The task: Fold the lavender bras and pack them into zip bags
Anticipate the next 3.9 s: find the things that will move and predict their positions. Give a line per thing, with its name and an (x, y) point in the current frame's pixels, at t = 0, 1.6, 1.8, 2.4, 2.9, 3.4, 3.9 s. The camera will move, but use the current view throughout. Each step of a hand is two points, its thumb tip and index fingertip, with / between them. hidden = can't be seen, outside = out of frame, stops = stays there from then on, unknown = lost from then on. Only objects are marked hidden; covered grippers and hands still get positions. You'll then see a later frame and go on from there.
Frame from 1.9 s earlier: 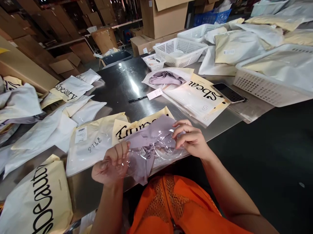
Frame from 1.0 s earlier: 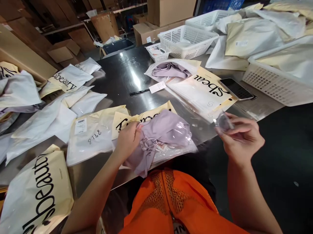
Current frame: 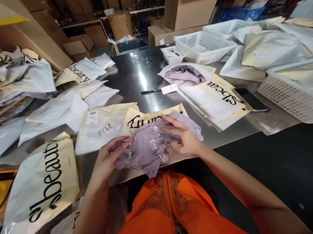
lavender bra: (157, 143) (157, 144) (157, 143) (173, 141) (178, 141) (173, 147) (182, 148)
clear plastic bra cup insert: (144, 146) (93, 150) (98, 155) (119, 175) (171, 147) (168, 156) hidden
left hand: (125, 142)/(127, 137) (88, 156)/(97, 154) unknown
right hand: (173, 138)/(159, 129) (154, 136)/(152, 128) (155, 133)/(152, 132) (237, 107)/(239, 102) (242, 111)/(242, 113) (183, 143)/(178, 140) (183, 153)/(179, 154)

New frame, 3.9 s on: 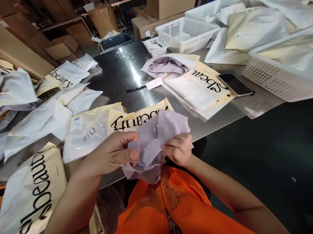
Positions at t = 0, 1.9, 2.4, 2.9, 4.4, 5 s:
cream and white Sbeauty zip bag: (139, 124) (139, 124) (134, 137) (156, 121) (167, 131) (167, 131)
left hand: (145, 151)/(135, 157) (142, 162)/(146, 158) (144, 155)/(142, 161) (156, 140)/(160, 138) (128, 116)/(127, 116) (138, 108)/(139, 108)

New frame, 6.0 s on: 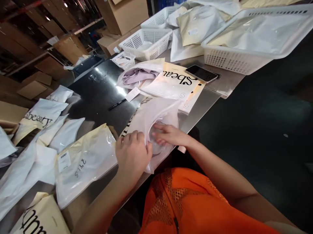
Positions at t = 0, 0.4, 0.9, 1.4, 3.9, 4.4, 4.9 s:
cream and white Sbeauty zip bag: (154, 127) (151, 130) (151, 134) hidden (136, 127) outside hidden
left hand: (146, 141)/(143, 143) (131, 141)/(131, 146) (144, 173)/(144, 181) unknown
right hand: (153, 131)/(152, 130) (179, 154)/(180, 155) (164, 141)/(165, 148) (179, 142)/(185, 157) (130, 94)/(132, 96) (173, 72)/(168, 76) (157, 130)/(154, 129)

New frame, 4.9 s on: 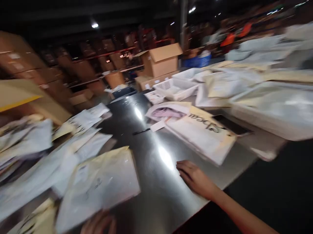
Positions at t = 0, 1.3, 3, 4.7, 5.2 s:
zip bag marked 2918: (100, 185) (100, 185) (157, 183) hidden hidden
lavender bra: hidden hidden (159, 186) (163, 186) (165, 183)
left hand: (115, 205)/(114, 199) (138, 196)/(143, 212) (146, 186)/(142, 188) unknown
right hand: (181, 173)/(176, 169) (138, 194)/(144, 205) (149, 183)/(141, 177) (185, 219)/(172, 208) (173, 189)/(169, 173)

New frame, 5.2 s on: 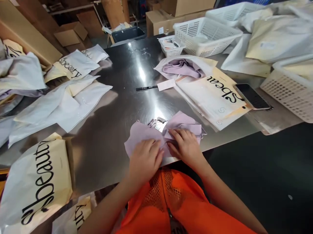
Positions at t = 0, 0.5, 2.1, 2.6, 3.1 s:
lavender bra: (164, 136) (159, 144) (155, 139) (154, 144) (172, 140)
right hand: (170, 142)/(170, 130) (242, 125)/(241, 129) (263, 124)/(257, 121) (243, 133)/(246, 132) (255, 134)/(261, 137)

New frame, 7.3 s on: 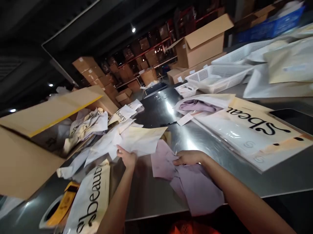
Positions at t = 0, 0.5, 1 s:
lavender bra: (185, 179) (196, 192) (213, 211)
cream and white zip bag: (141, 140) (149, 158) (147, 171)
left hand: (132, 151)/(117, 144) (157, 165)/(159, 169) (161, 178)/(160, 189)

